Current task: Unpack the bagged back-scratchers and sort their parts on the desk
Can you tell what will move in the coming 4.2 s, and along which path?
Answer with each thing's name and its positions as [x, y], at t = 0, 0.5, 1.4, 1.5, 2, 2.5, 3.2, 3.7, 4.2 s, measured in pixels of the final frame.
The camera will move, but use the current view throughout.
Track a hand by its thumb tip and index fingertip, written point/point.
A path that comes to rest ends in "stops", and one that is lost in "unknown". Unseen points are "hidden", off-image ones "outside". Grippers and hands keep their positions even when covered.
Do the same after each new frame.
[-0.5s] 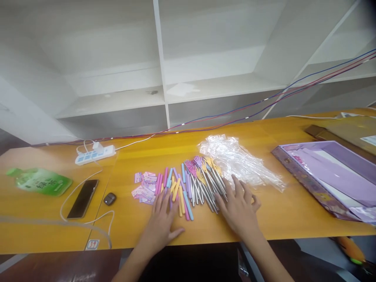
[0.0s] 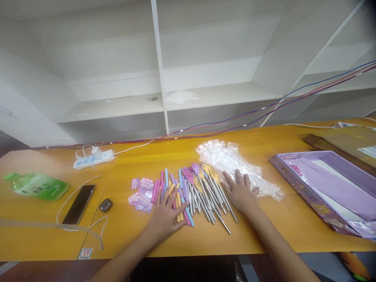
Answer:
pile of clear plastic bags: [234, 166] [245, 166] stops
pile of metal back-scratcher rods: [206, 192] [206, 192] [197, 176] [196, 176] [197, 173] [196, 168] [195, 163] stops
pile of colored handle grips: [173, 196] [172, 192] [172, 188] [173, 188] [170, 182] [168, 176] stops
pile of pink paper labels: [142, 194] [142, 194] [140, 188] [141, 188] [141, 187] [141, 187] [141, 187] [143, 184] [140, 185]
yellow handle grip: [170, 191] [167, 185] [165, 177] [164, 176] [160, 177] [155, 166] [148, 156] [148, 156] [139, 146]
left hand: [185, 222]/[189, 202] [183, 223]/[186, 199] [175, 200]/[176, 182] [179, 204]/[178, 183] [188, 211]/[191, 191] [183, 198]/[185, 178] [173, 194]/[173, 174] [147, 196]/[143, 179] [148, 153]/[149, 146]
right hand: [224, 180]/[225, 172] [233, 183]/[237, 168] [194, 195]/[195, 178] [194, 194]/[194, 178] [193, 191]/[195, 176] [190, 185]/[193, 171] [189, 178]/[192, 166] stops

